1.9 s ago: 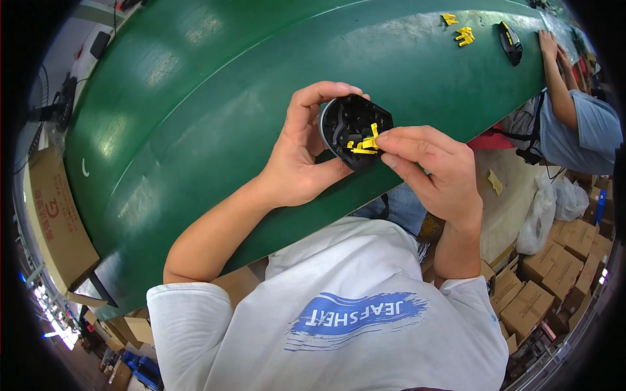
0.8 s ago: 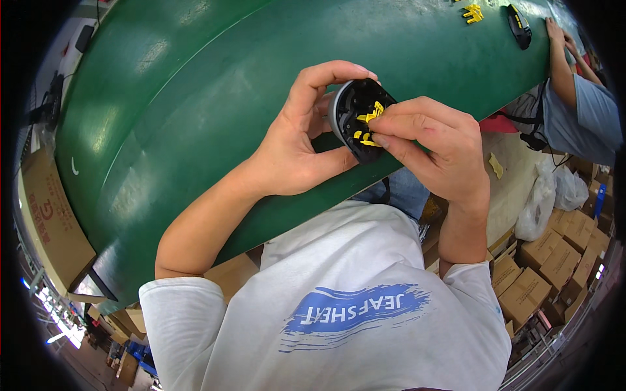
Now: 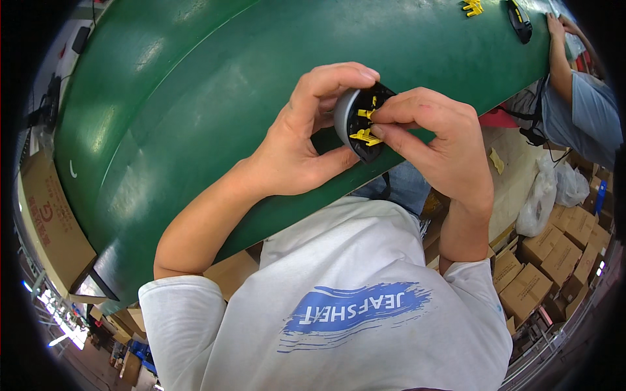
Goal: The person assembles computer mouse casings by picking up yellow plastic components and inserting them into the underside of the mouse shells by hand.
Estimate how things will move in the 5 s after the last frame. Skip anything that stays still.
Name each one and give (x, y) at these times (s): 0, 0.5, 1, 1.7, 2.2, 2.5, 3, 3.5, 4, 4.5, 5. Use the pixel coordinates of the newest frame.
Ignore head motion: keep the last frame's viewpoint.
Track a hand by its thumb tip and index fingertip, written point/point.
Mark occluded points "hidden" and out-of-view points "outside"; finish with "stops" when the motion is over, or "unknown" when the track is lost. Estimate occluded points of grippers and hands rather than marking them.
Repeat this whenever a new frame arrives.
black and silver mouse shell: (362, 119) (359, 121) (360, 119) (362, 126) (358, 117) (360, 121) (355, 140) (354, 137) (354, 124) (193, 132) (176, 331)
yellow plastic button insert: (369, 110) (368, 110) (368, 116) (374, 110) (375, 111) (370, 115) (375, 130) (366, 127) (376, 125) (200, 135) hidden
left hand: (363, 149)/(365, 73) (361, 150)/(363, 78) (363, 148)/(363, 75) (363, 155)/(370, 84) (367, 163)/(349, 59) (366, 166)/(350, 63) (367, 187)/(345, 81) (369, 180)/(344, 91) (375, 181)/(329, 48) (160, 158)/(169, 81) (168, 330)/(170, 331)
right hand: (385, 126)/(382, 116) (380, 127)/(378, 113) (387, 128)/(384, 112) (379, 134)/(377, 125) (389, 131)/(394, 122) (390, 136)/(389, 124) (396, 154)/(389, 129) (393, 151)/(385, 126) (411, 157)/(400, 130) (477, 18)/(483, 5) outside

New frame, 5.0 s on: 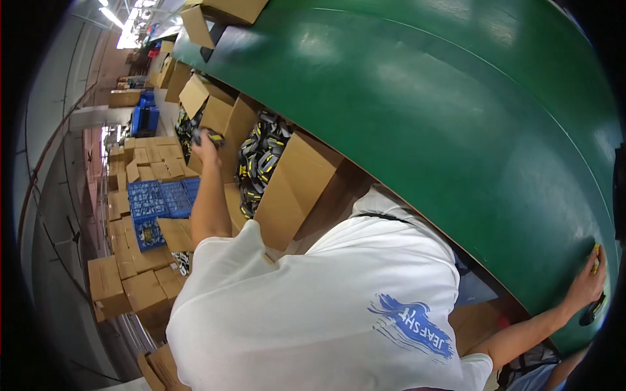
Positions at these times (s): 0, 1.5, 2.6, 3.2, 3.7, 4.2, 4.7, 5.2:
black and silver mouse shell: hidden hidden hidden (529, 235) (501, 253) (490, 260) stops
yellow plastic button insert: hidden (570, 264) (575, 247) (538, 269) (517, 260) (510, 270) (504, 264) (503, 270)
left hand: (206, 129)/(204, 131) (256, 119)/(242, 119) unknown
right hand: (596, 253)/(602, 246) (568, 272)/(574, 269) (573, 263)/(576, 259) (531, 280)/(542, 280) (505, 278)/(513, 274) (503, 287)/(514, 280) (492, 292)/(510, 271) (492, 294)/(511, 274)

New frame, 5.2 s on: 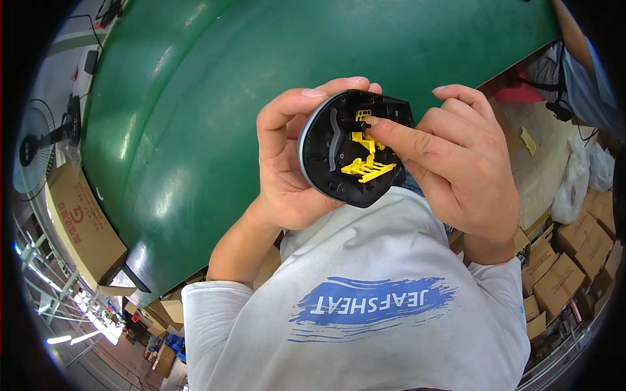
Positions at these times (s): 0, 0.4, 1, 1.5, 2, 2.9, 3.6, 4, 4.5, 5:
black and silver mouse shell: (354, 148) (350, 137) (339, 101) (152, 250) (238, 287) hidden hidden hidden hidden hidden
yellow plastic button insert: (366, 134) (365, 130) (357, 107) (156, 251) hidden hidden hidden hidden hidden hidden
black and silver mouse shell: hidden hidden hidden hidden hidden hidden hidden hidden outside (309, 125)
yellow plastic button insert: outside outside outside outside outside outside outside outside (430, 16) (328, 103)
left hand: (374, 195)/(307, 88) (373, 185)/(320, 74) (310, 134)/(328, 52) (146, 268)/(142, 239) (220, 288)/(231, 287) unknown
right hand: (406, 152)/(374, 123) (406, 154)/(376, 125) (431, 174)/(399, 145) outside outside (461, 4)/outside (455, 2)/outside (451, 3)/outside (438, 32)/(438, 14) (354, 130)/(350, 111)

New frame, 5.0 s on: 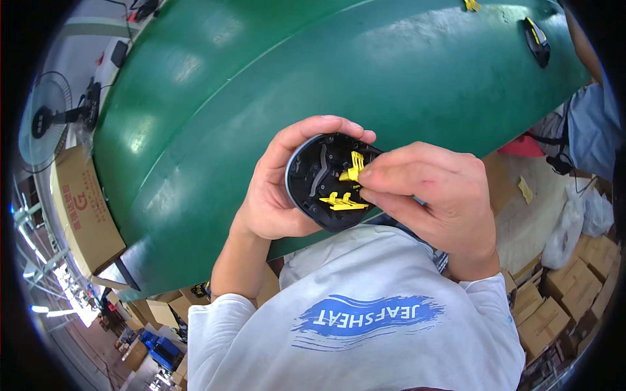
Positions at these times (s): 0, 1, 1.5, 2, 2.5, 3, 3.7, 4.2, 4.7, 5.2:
black and silver mouse shell: (333, 181) (336, 194) (137, 240) (227, 300) hidden hidden hidden hidden hidden hidden
yellow plastic button insert: (353, 168) (357, 181) (135, 243) hidden hidden hidden hidden hidden hidden hidden
black and silver mouse shell: outside outside outside outside outside outside (368, 104) (345, 186) (361, 194) (349, 200)
yellow plastic button insert: (471, 5) (471, 5) (471, 5) (479, 23) (485, 42) (497, 28) (454, 78) (370, 180) (367, 176) (356, 190)
left hand: (337, 238)/(332, 119) (361, 240)/(338, 139) (124, 258)/(121, 238) (216, 302)/(222, 300) (138, 87)/(119, 79) outside (370, 148)/(354, 58) (363, 237)/(320, 126) (375, 232)/(353, 152) (368, 243)/(335, 153)
right hand: (371, 192)/(371, 180) (383, 202)/(375, 178) (491, 46)/(486, 30) unknown

